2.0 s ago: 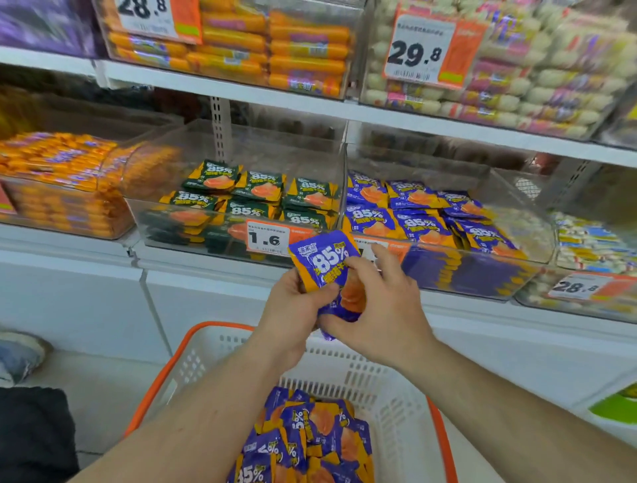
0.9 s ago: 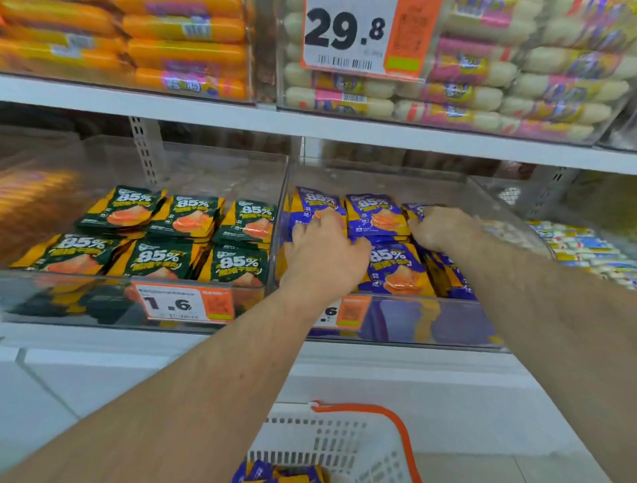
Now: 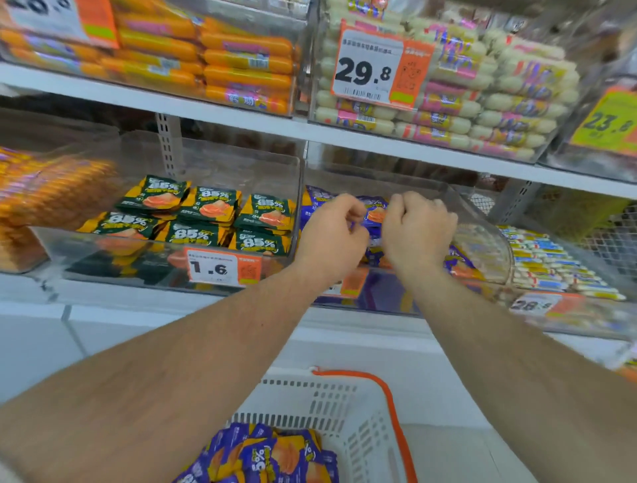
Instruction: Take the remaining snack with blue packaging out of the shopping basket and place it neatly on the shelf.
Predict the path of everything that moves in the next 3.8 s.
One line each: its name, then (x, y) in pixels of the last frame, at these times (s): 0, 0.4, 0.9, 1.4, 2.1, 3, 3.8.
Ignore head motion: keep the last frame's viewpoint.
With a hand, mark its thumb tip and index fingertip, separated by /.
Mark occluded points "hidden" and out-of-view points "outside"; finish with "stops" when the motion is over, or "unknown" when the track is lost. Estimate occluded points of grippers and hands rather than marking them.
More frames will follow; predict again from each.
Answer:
blue 85% snack packet: hidden outside outside outside (216, 405) (353, 218) (324, 241)
left hand: (354, 229)/(365, 217) (261, 392)/(273, 385) (242, 447)/(250, 442) (233, 469)/(241, 464) (209, 408)/(212, 397) (291, 278)/(287, 232) (296, 279)/(287, 227)
right hand: (402, 191)/(397, 211) (325, 351)/(317, 373) outside outside (246, 397)/(256, 379) (360, 219)/(377, 186) (325, 244)/(339, 231)

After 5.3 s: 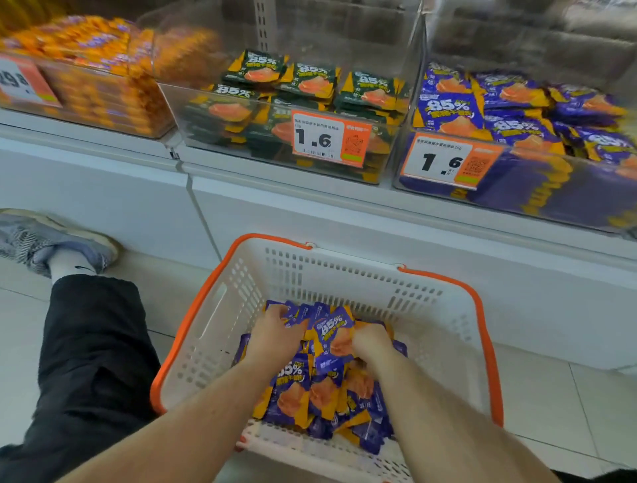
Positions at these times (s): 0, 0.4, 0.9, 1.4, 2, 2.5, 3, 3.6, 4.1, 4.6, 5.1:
blue 85% snack packet: (334, 337) (320, 261) (464, 106) (530, 115) (518, 126) (526, 129) stops
blue 85% snack packet: hidden hidden hidden hidden hidden (325, 377) (325, 377) (330, 355) (312, 269) (432, 149) (602, 92)
left hand: (299, 322)/(287, 304) (311, 278)/(299, 251) (462, 148)/(451, 82) (416, 178)/(439, 101) (416, 180)/(437, 102) (325, 291)/(325, 249) (300, 324)/(303, 301) (301, 328)/(299, 304) (294, 273)/(303, 262) (417, 166)/(425, 164) (468, 185)/(484, 127)
right hand: (347, 342)/(347, 340) (346, 283)/(336, 278) (477, 124)/(489, 84) (533, 118)/(545, 114) (524, 136)/(556, 144) (362, 269)/(359, 270) (349, 369)/(347, 357) (352, 341)/(343, 330) (328, 245)/(328, 237) (396, 190)/(431, 130) (569, 107)/(607, 84)

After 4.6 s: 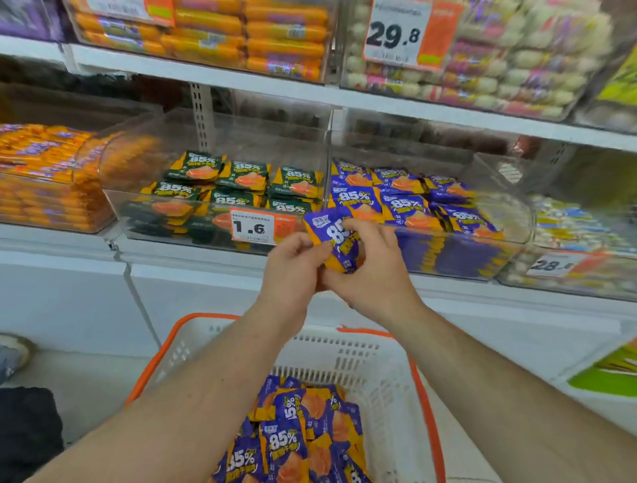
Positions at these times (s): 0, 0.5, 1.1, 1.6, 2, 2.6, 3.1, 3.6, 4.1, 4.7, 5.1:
blue 85% snack packet: (336, 239) (445, 190) (453, 208) (467, 216) stops
blue 85% snack packet: (286, 453) (286, 453) (286, 453) (286, 453) (286, 453) (286, 453) (287, 393) (241, 299) (298, 204) (348, 160) (344, 168)
left hand: (331, 249)/(335, 249) (375, 256)/(379, 213) (378, 252)/(379, 208) (328, 320)/(327, 288) (264, 389)/(262, 373) (257, 404)/(259, 397) (251, 393)/(244, 381) (220, 305)/(225, 293) (268, 200)/(284, 198) (342, 176)/(326, 157) (342, 175)/(328, 156)
right hand: (316, 269)/(338, 221) (430, 198)/(451, 182) (450, 225)/(465, 229) (365, 267)/(372, 259) (314, 422)/(306, 427) (293, 466)/(307, 452) (301, 392)/(297, 393) (251, 300)/(269, 279) (267, 240)/(307, 206) (342, 161)/(356, 172) (339, 175)/(351, 179)

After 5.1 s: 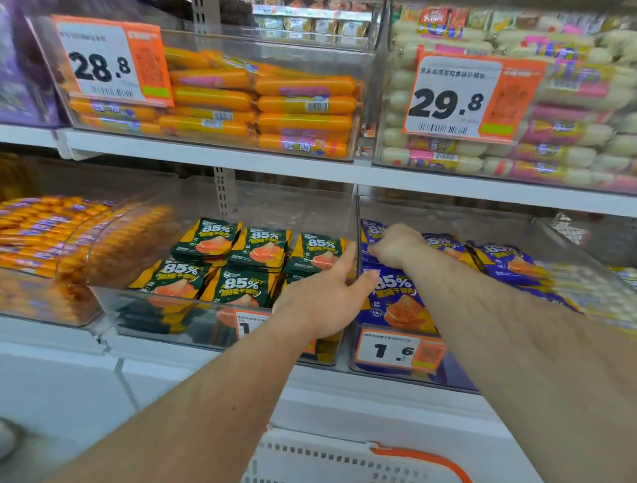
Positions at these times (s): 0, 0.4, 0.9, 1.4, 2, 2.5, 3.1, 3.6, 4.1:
blue 85% snack packet: hidden hidden hidden outside outside outside (305, 476) outside (352, 451)
left hand: (378, 265)/(358, 234) (377, 266)/(355, 234) (357, 277)/(346, 239) outside outside outside (286, 478)/(296, 468) (321, 466)/outside (324, 430)/(347, 414)
right hand: (370, 247)/(384, 250) (363, 245)/(381, 237) (369, 230)/(361, 230) outside outside outside outside outside/(300, 445) (348, 476)/(372, 395)

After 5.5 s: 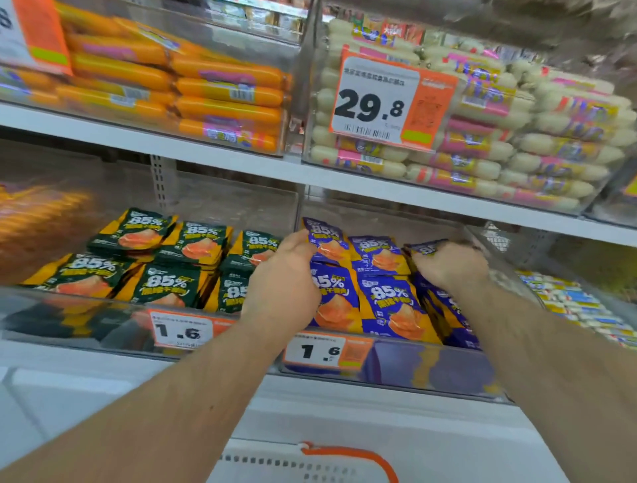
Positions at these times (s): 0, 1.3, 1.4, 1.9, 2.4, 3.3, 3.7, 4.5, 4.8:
blue 85% snack packet: (428, 252) (439, 263) stops
blue 85% snack packet: outside outside outside outside outside outside (317, 396) (324, 287) (324, 288)
left hand: (307, 283)/(314, 240) (294, 394)/(319, 343) (244, 452)/(266, 405) outside outside outside/(228, 461) (283, 378)/(300, 384) (270, 354)/(272, 288) (269, 359)/(271, 287)
right hand: (413, 250)/(439, 263) (332, 341)/(329, 361) (297, 393)/(295, 415) outside outside (270, 467)/(294, 419) (266, 467)/(334, 369) (316, 296)/(317, 278) (303, 303)/(307, 287)

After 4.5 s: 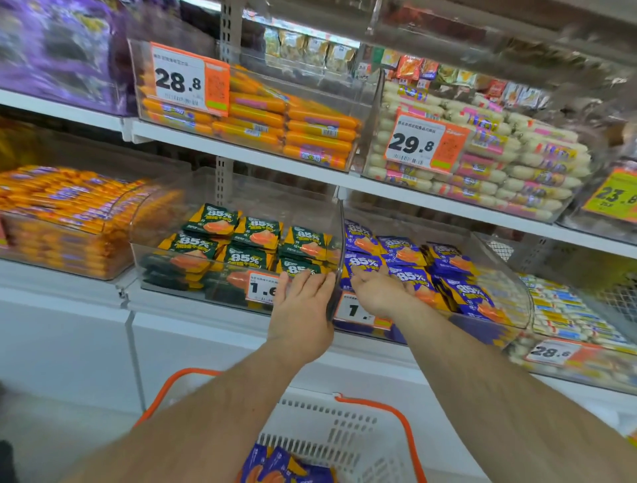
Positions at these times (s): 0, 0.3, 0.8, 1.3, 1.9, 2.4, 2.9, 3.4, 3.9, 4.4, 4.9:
blue 85% snack packet: outside outside outside outside outside (277, 416) (325, 373) (423, 257) (412, 275) (413, 279) (417, 283)
left hand: (329, 309)/(331, 263) (329, 312)/(331, 262) (256, 449)/(270, 424) (250, 476)/(258, 465) outside (267, 421)/(277, 411) (310, 371)/(323, 359) (354, 310)/(361, 264) (343, 311)/(356, 271) (344, 314)/(357, 267) (272, 453)/(283, 426)
right hand: (358, 273)/(357, 263) (351, 276)/(350, 268) (300, 436)/(300, 454) outside outside/(340, 473) (249, 460)/(301, 397) (289, 414)/(331, 367) (396, 278)/(430, 256) (394, 282)/(410, 273) (414, 291)/(408, 280) (303, 422)/(301, 435)

